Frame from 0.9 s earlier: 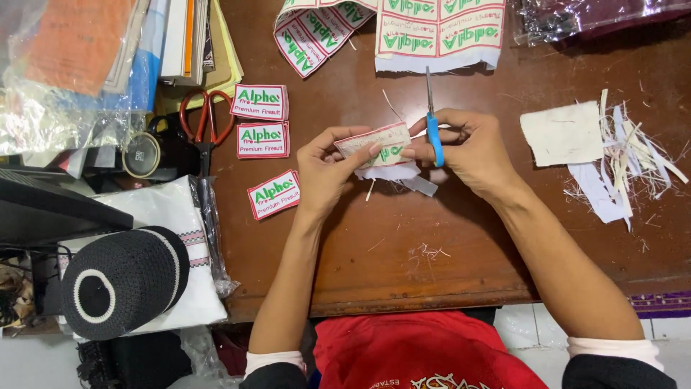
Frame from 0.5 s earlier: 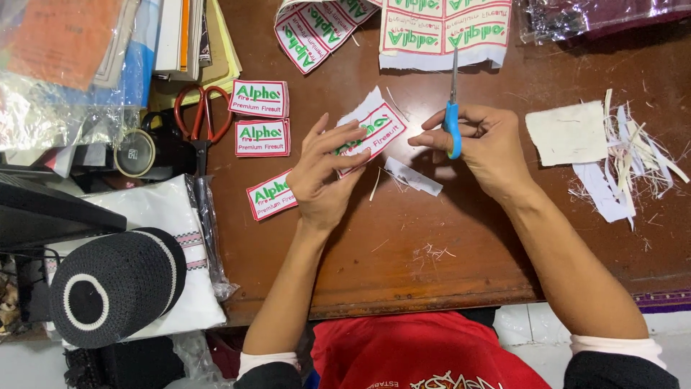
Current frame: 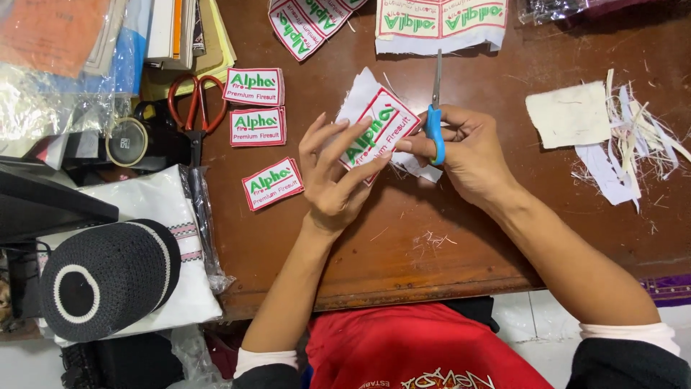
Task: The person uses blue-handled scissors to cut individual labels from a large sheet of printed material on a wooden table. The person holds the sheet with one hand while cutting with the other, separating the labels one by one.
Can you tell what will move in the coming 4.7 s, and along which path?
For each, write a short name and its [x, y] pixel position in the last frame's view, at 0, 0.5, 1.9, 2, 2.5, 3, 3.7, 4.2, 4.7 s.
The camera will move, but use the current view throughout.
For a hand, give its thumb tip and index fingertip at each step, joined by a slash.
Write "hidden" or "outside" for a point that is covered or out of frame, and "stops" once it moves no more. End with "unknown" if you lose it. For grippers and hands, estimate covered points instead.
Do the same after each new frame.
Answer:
blue-handled scissors: [434, 112] [422, 138] [436, 114] [446, 110] [442, 113] [448, 110] [440, 121] [440, 125] [452, 114]
Alpha label with untrimmed white fabric edge: [375, 130] [369, 159] [378, 167] stops
left hand: [381, 166]/[389, 155] [389, 165]/[375, 160] [398, 159]/[385, 152] [401, 159]/[386, 154] [393, 160]/[388, 156] [389, 159]/[383, 156] [397, 157]/[383, 151] [396, 155]/[382, 151] [392, 158]/[385, 157]
right hand: [399, 145]/[411, 130] [390, 171]/[403, 147] [399, 159]/[413, 131] [408, 155]/[423, 128] [412, 146]/[424, 133] [418, 144]/[432, 131] [412, 169]/[421, 140] [417, 173]/[425, 143] [423, 146]/[436, 132]

